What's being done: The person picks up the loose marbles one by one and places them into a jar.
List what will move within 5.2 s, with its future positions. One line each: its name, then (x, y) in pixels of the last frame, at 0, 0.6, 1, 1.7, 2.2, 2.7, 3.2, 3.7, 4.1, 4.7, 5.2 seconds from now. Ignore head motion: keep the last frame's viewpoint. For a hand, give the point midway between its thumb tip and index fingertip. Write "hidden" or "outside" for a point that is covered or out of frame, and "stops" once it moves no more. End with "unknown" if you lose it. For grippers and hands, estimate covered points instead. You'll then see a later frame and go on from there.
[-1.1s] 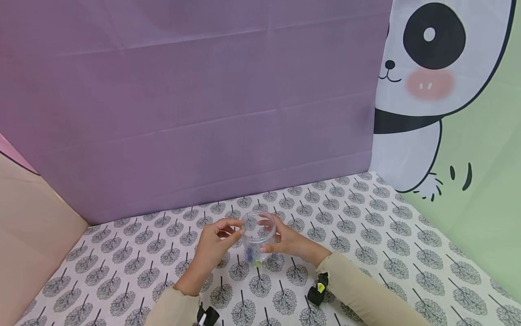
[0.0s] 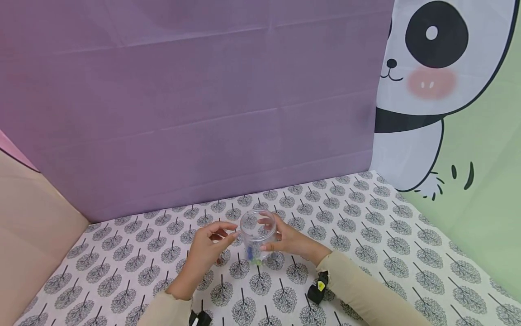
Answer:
red marble: (220, 261) (220, 261) (220, 261) (220, 261) (220, 261) (220, 261) (221, 260) (221, 259) (222, 260) (224, 256) (225, 246)
left hand: (231, 230) (221, 236) (217, 242) (214, 251) (214, 254) (214, 257) (215, 258) (215, 258) (216, 257) (218, 253) (220, 244)

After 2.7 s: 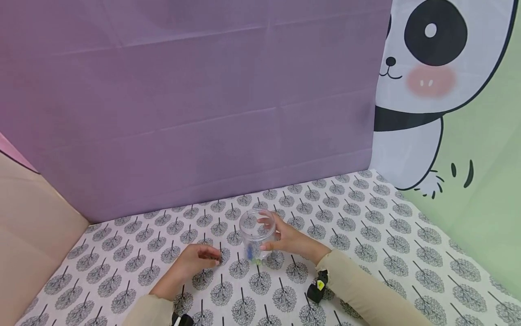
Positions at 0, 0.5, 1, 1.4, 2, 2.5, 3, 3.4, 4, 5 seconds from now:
red marble: (220, 260) (220, 260) (221, 259) (221, 259) (223, 255) (224, 246) (225, 237) (227, 233) (233, 226) (241, 224)
left hand: (214, 257) (215, 258) (215, 258) (216, 257) (218, 253) (219, 244) (219, 236) (221, 233) (227, 228) (236, 224)

